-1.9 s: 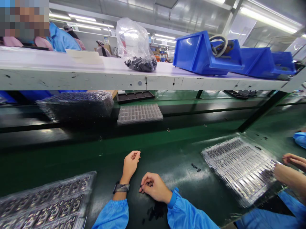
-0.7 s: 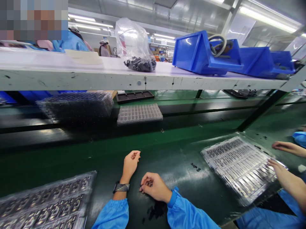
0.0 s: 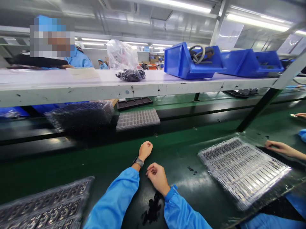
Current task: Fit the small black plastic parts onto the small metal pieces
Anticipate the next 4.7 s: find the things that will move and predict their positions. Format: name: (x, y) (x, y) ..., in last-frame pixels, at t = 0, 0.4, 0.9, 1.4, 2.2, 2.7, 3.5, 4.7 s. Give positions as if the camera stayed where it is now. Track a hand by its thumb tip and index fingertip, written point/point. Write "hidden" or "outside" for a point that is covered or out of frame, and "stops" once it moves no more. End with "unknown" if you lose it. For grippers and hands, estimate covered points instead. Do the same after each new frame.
small silver metal piece: (156, 135) hidden hidden hidden (144, 160) (144, 167) (146, 170) (145, 173)
small black plastic part: (147, 171) (155, 162) (157, 160) (158, 158) (152, 164) (147, 170) (148, 169) (146, 171)
left hand: (151, 145)/(152, 146) (155, 135)/(152, 136) (153, 135)/(151, 136) (153, 137)/(150, 137) (144, 163)/(142, 162) (144, 171)/(143, 169) (146, 172)/(145, 171) (146, 173)/(146, 172)
right hand: (149, 173)/(147, 171) (156, 162)/(156, 161) (157, 158)/(158, 158) (157, 158)/(159, 158) (152, 164)/(154, 163) (148, 169)/(150, 168) (147, 171)/(150, 168) (145, 171)/(149, 174)

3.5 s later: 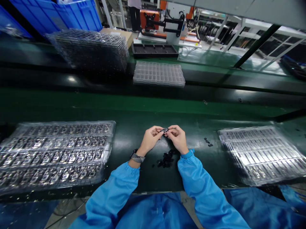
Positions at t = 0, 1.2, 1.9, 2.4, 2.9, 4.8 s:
small silver metal piece: (165, 130) (164, 133) (137, 142) (54, 145) (61, 144) hidden
left hand: (165, 132)/(163, 131) (166, 133)/(165, 132) (136, 145)/(134, 141) (63, 141)/(53, 145) (62, 143)/(59, 145) (180, 99)/(177, 98)
right hand: (166, 131)/(169, 129) (166, 131)/(167, 134) (165, 132)/(165, 134) (163, 134)/(164, 136) (164, 135)/(164, 137) (155, 147)/(156, 146)

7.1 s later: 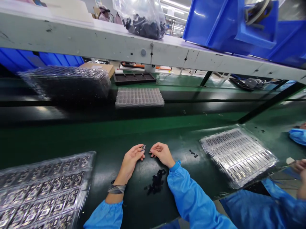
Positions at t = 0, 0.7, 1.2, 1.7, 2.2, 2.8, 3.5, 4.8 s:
small silver metal piece: (143, 148) (145, 149) (147, 152) (147, 152) (148, 152) (148, 153) (149, 154) (146, 151)
left hand: (145, 152)/(143, 146) (146, 153)/(145, 146) (147, 155)/(147, 148) (148, 156)/(148, 149) (148, 157)/(148, 150) (148, 157)/(150, 151) (150, 158)/(151, 151) (146, 154)/(146, 149)

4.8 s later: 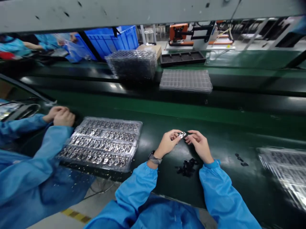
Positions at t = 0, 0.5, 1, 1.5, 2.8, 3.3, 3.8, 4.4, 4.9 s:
small silver metal piece: (182, 135) (150, 121) (137, 127) (98, 138) (101, 134) hidden hidden hidden hidden
left hand: (182, 137)/(182, 133) (149, 122)/(149, 121) (138, 129)/(138, 128) (99, 140)/(99, 139) (101, 136)/(102, 134) (109, 130)/(109, 129) (178, 135)/(179, 133) (185, 125)/(185, 125) (194, 113)/(193, 114)
right hand: (188, 135)/(188, 132) (187, 136)/(187, 136) (187, 136)/(187, 136) (187, 137)/(186, 137) (187, 137)/(186, 137) (184, 144)/(183, 144) (187, 162)/(186, 162) (185, 152)/(184, 151) (185, 150)/(181, 149)

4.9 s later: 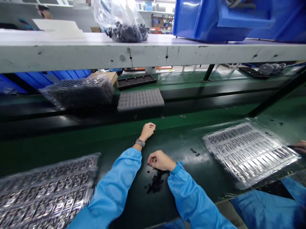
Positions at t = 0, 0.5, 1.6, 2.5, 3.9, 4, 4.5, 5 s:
small silver metal piece: (162, 116) hidden (134, 151) (137, 156) (137, 156) (136, 156) (138, 158) (137, 159)
right hand: (153, 165)/(148, 166) (153, 163)/(148, 163) (150, 159)/(153, 155) (150, 155)/(153, 153) (149, 154)/(152, 151) (149, 153)/(151, 152) (147, 155)/(151, 157) (146, 155)/(150, 157)

